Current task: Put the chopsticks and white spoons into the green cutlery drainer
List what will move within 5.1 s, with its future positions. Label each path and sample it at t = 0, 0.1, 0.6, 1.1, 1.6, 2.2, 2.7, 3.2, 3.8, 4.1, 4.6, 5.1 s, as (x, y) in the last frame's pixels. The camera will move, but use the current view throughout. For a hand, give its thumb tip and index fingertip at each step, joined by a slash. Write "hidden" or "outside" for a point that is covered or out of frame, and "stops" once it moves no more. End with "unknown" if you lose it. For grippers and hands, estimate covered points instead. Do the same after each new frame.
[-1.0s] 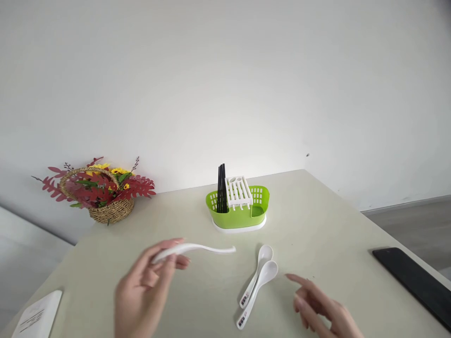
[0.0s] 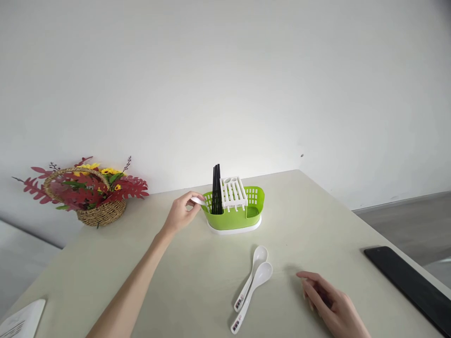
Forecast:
white spoon: (201, 202) (201, 202) (203, 204) (205, 200) (207, 195) stops
white spoon: (252, 291) (252, 291) (252, 291) (252, 291) (252, 291) (252, 291) (259, 306) (218, 244) (188, 192) (199, 200) stops
left hand: (199, 204)/(203, 202) (200, 205)/(205, 203) (198, 210)/(209, 204) (196, 211)/(206, 199) (211, 213)/(214, 211) (275, 288)/(262, 266) (290, 304)/(271, 291) (208, 212)/(205, 223) (178, 194)/(175, 195) (192, 200)/(193, 200) (196, 203)/(201, 202) (194, 201)/(201, 199)

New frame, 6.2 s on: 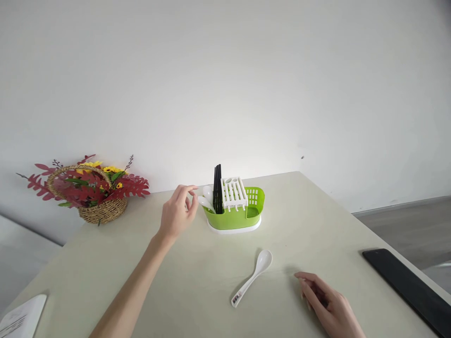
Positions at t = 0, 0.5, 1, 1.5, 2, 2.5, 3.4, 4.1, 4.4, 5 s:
white spoon: (254, 275) (254, 275) (266, 266) (214, 246) (193, 195) (213, 208) (202, 221) stops
green cutlery drainer: (234, 210) (234, 210) (234, 210) (234, 210) (234, 210) (234, 210) (234, 210) (231, 213) (238, 209) (260, 199)
left hand: (196, 197)/(199, 191) (267, 267)/(261, 249) (269, 271)/(268, 261) (217, 225)/(215, 211) (193, 195)/(184, 185) (218, 211)/(211, 202) (219, 222)/(207, 210) (193, 241)/(199, 244) (194, 244)/(200, 248) (185, 243)/(191, 247)
right hand: (300, 284)/(296, 281) (301, 284)/(296, 281) (302, 283)/(296, 279) (300, 285)/(296, 281) (301, 283)/(296, 279) (300, 285)/(295, 279) (299, 286)/(294, 281) (240, 222)/(249, 227) (247, 216)/(258, 221) (270, 206)/(285, 210)

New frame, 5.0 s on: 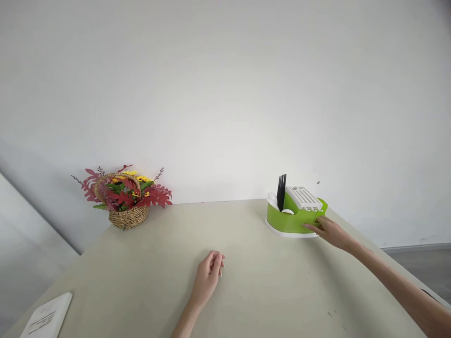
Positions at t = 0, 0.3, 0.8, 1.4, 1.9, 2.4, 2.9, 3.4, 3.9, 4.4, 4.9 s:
left hand: (222, 254)/(225, 261) (220, 255)/(224, 262) (220, 255)/(222, 264) (219, 255)/(221, 264) (219, 253)/(221, 261) (220, 254)/(221, 263) (223, 253)/(223, 262) (223, 254)/(223, 263) (226, 259)/(227, 270) (223, 260)/(223, 272) (220, 262)/(209, 270)
right hand: (304, 224)/(320, 231) (310, 225)/(319, 227) (274, 249)/(274, 250) (270, 249)/(267, 251) (270, 249)/(267, 250) (270, 248)/(267, 249) (272, 247)/(269, 248) (272, 248)/(270, 250) (275, 255)/(274, 255) (272, 254)/(270, 256) (270, 256)/(267, 257)

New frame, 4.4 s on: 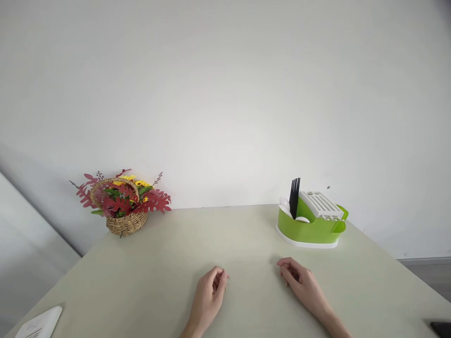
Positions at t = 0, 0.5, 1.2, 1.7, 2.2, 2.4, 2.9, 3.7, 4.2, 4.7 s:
left hand: (228, 273)/(228, 286) (224, 274)/(212, 284) (228, 281)/(218, 291) (230, 281)/(219, 292) (229, 281)/(219, 291) (229, 280)/(219, 291) (229, 279)/(221, 290) (231, 279)/(222, 289) (236, 278)/(227, 288) (237, 278)/(229, 288)
right hand: (281, 267)/(279, 268) (279, 269)/(276, 269) (278, 268)/(275, 269) (278, 267)/(276, 269) (288, 261)/(286, 263) (304, 256)/(302, 258) (322, 244)/(336, 227) (318, 245)/(329, 228) (322, 245)/(330, 228) (322, 244)/(331, 227)

